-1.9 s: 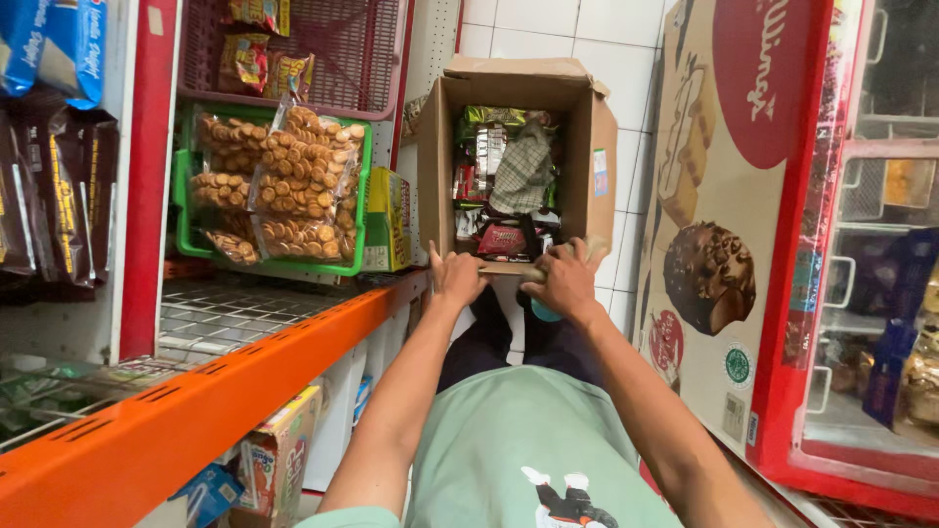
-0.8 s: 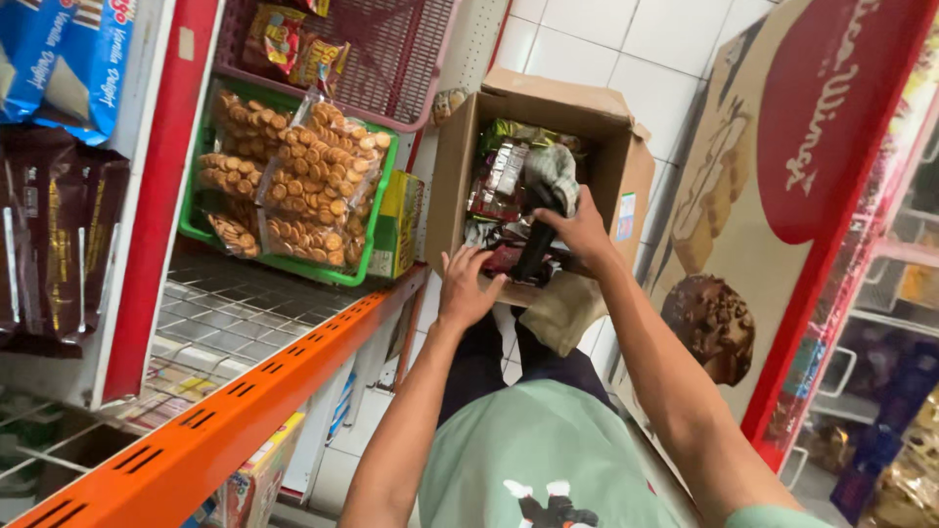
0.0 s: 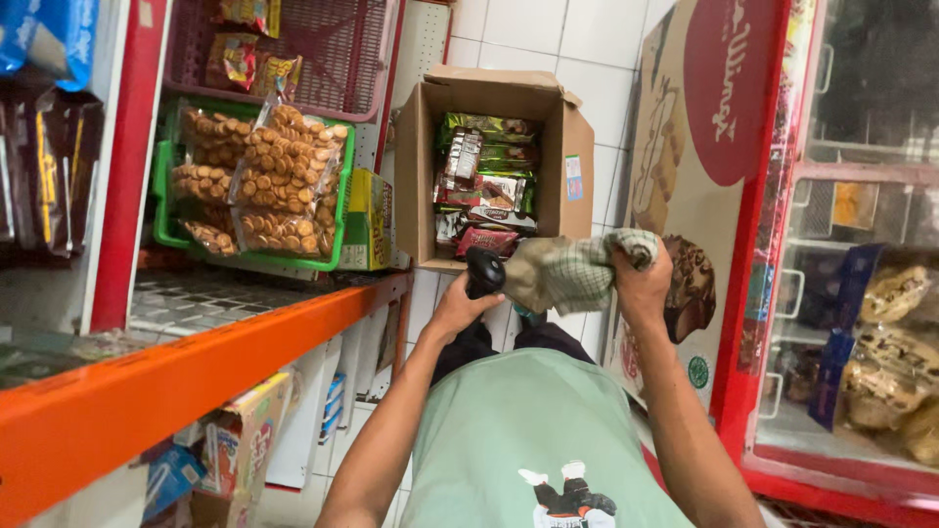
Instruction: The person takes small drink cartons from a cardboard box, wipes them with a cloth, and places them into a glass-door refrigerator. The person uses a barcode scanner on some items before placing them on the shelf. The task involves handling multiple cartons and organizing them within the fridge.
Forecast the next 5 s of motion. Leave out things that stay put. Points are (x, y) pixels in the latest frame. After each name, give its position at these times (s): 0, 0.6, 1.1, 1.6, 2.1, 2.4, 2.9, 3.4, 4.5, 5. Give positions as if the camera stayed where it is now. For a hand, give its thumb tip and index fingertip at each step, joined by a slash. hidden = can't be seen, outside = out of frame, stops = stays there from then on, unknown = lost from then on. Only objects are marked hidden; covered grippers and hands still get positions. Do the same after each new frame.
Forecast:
black barcode scanner: (483, 274) (451, 339) outside outside outside outside outside outside outside outside
green checked cloth: (590, 270) (516, 310) outside outside outside outside outside outside outside outside
left hand: (503, 297)/(493, 272) (469, 344)/(472, 342) outside outside outside outside outside outside outside outside
right hand: (615, 247)/(620, 238) (510, 296)/(500, 275) outside outside outside outside outside outside outside outside

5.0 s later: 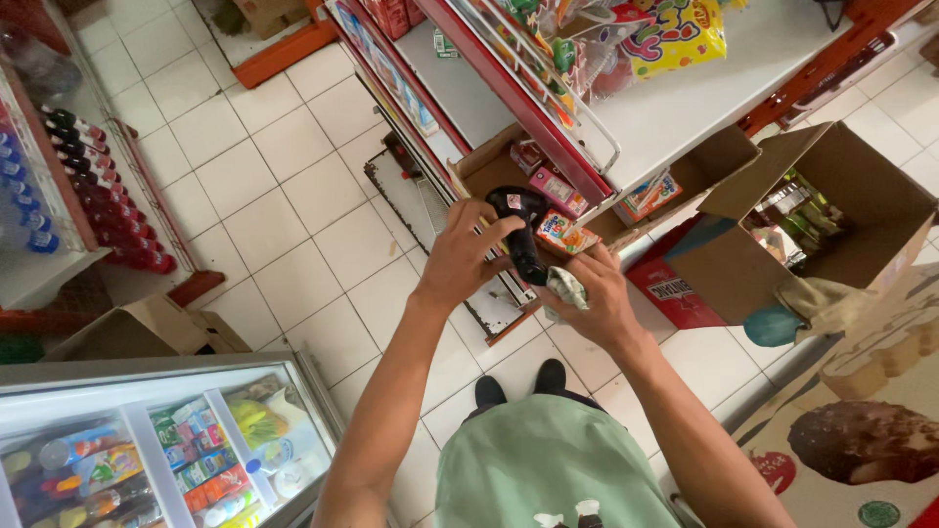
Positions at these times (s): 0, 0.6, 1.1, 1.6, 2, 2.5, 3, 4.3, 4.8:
black barcode scanner: (519, 232) (467, 222) stops
green checked cloth: (566, 289) (526, 311) (545, 316) (547, 309) (553, 364) (442, 404) outside outside (298, 467)
orange Tango drink carton: (565, 235) (565, 235) (506, 241) (524, 255) (511, 331) (389, 435) outside outside (244, 478)
glass refrigerator door: (161, 455) (161, 455) (161, 455) (161, 455) (161, 455) (161, 455) (161, 455) (92, 364) (155, 300)
left hand: (509, 264)/(518, 224) (475, 292)/(445, 235) (518, 311)/(478, 254) (524, 303)/(477, 245) (489, 365)/(459, 302) (400, 439)/(403, 406) outside outside (224, 522)/(206, 485)
right hand: (540, 287)/(556, 275) (508, 306)/(515, 290) (523, 251)/(527, 248) (528, 288)/(547, 242) (526, 354)/(531, 307) (405, 446)/(403, 434) outside outside (270, 482)/(270, 445)

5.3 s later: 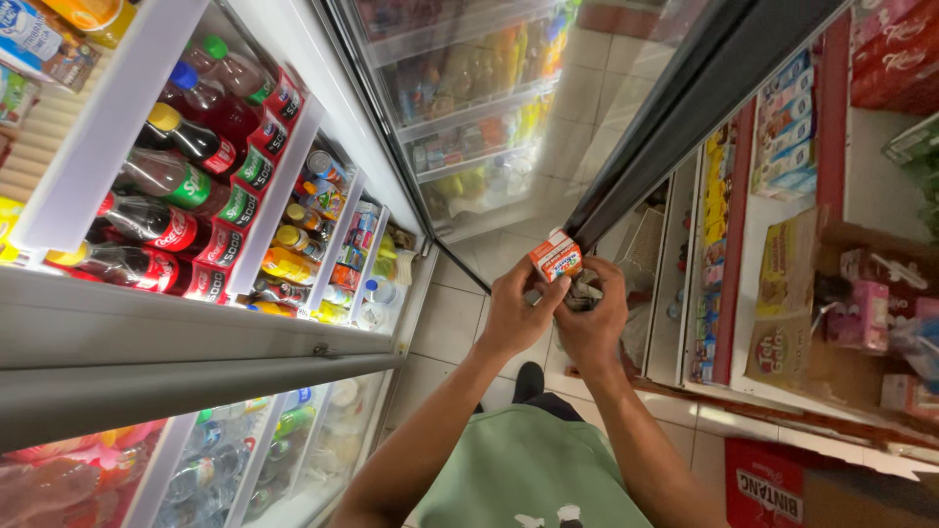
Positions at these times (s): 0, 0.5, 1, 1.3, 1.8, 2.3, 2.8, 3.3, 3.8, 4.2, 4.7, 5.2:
green checked cloth: (584, 290) (623, 219) (493, 226) (519, 189) (584, 150) (564, 119) (463, 106) (357, 164) (213, 138) (153, 137) (146, 117) (388, 315)
orange Tango drink carton: (555, 257) (547, 228) (486, 201) (495, 170) (530, 134) (518, 107) (442, 143) (340, 199) (141, 156) outside outside hidden
glass refrigerator door: (550, 117) (578, 83) (553, 72) (561, 35) outside outside outside outside stops
left hand: (566, 279)/(562, 261) (540, 229)/(532, 208) (469, 205)/(491, 195) (502, 174)/(505, 165) (541, 133)/(536, 121) (528, 101)/(525, 96) (439, 137)/(440, 131) (345, 195)/(318, 197) (136, 174)/(92, 169) (70, 132)/outside (107, 147)/(19, 151) (403, 327)/(390, 331)
right hand: (543, 285)/(585, 260) (594, 204)/(604, 191) (477, 234)/(473, 209) (504, 181)/(505, 160) (583, 142)/(591, 103) (574, 93)/(583, 58) (449, 87)/(436, 65) (342, 134)/(324, 139) (205, 186)/(169, 143) (34, 118)/outside (33, 110)/(2, 85) (302, 311)/(304, 323)

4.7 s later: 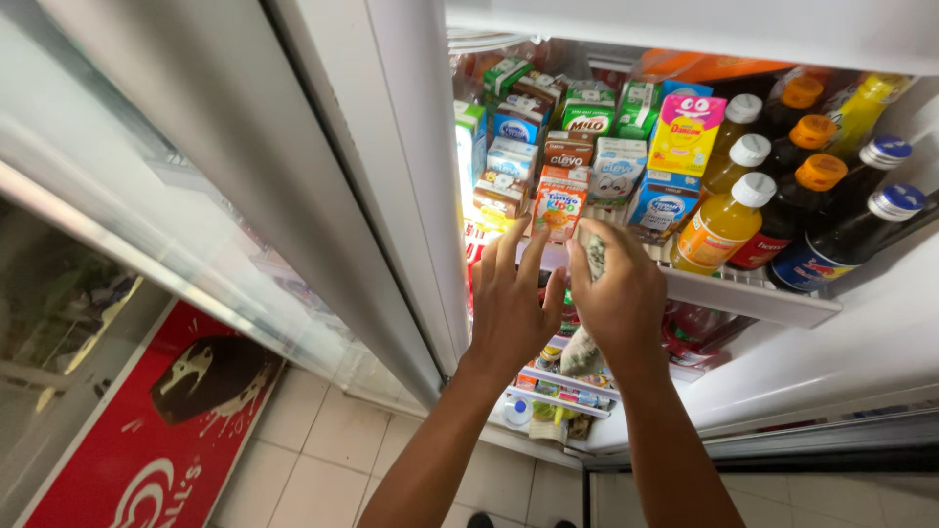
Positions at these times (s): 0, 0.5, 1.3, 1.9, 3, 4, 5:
green checked cloth: (587, 308) (448, 491) outside outside outside outside outside
left hand: (560, 273)/(541, 228) (438, 506)/(433, 492) outside outside outside outside outside
right hand: (571, 239)/(586, 219) (449, 408)/(441, 405) outside outside outside outside outside

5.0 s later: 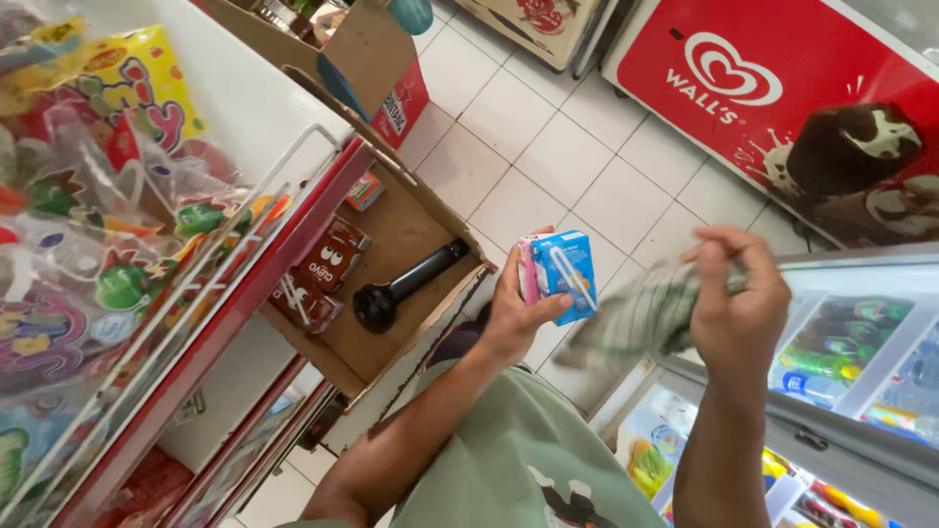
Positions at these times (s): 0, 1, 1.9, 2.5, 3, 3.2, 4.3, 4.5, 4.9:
black barcode scanner: (405, 287) (405, 287) (405, 287) (405, 287) (405, 287) (404, 286) (646, 266) (641, 309) (635, 327)
green checked cloth: (638, 315) (623, 291) (602, 277) (626, 295) (423, 206) (430, 210) stops
pink Clevo drink carton: (527, 273) (559, 260) (567, 263) (556, 280) (527, 311) (520, 318) (535, 273) (551, 275) (575, 274)
blue milk carton: (563, 276) (606, 272) (595, 263) (588, 258) hidden hidden (567, 272) (585, 259) (616, 250)
left hand: (570, 300)/(549, 232) (580, 271)/(577, 255) (553, 255)/(595, 255) (527, 251)/(578, 251) (503, 271)/(535, 277) (500, 265)/(529, 268) (509, 242)/(557, 249) (529, 251)/(580, 242) (559, 262)/(610, 239)
right hand: (697, 247)/(694, 229) (584, 305)/(635, 258) (592, 317)/(608, 278) (652, 314)/(665, 288) (469, 236)/(456, 222) (429, 263)/(430, 255) (600, 285)/(607, 264) (614, 323)/(619, 305) (616, 343)/(624, 341)

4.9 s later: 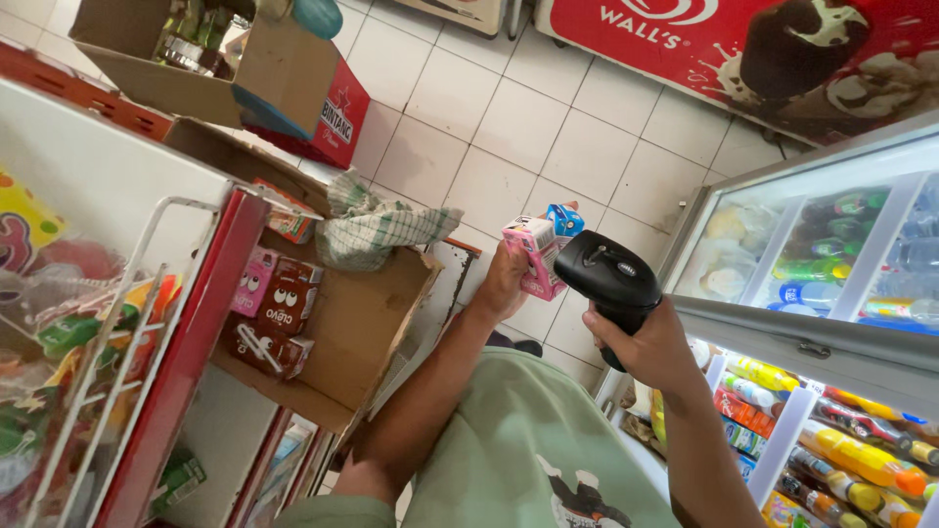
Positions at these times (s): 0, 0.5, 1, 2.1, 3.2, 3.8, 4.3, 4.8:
black barcode scanner: (610, 290) (652, 267) (696, 283) (832, 404) outside outside outside outside
pink Clevo drink carton: (533, 257) (564, 248) (603, 250) (767, 310) outside outside outside outside
blue milk carton: (562, 227) (612, 250) (643, 244) (846, 348) outside outside outside outside
left hand: (511, 251)/(561, 212) (534, 220)/(597, 241) (595, 233)/(624, 198) (777, 295)/(797, 296) outside outside outside outside
right hand: (589, 316)/(597, 313) (612, 278)/(637, 245) (670, 276)/(674, 266) (809, 368)/(844, 366) outside outside outside outside

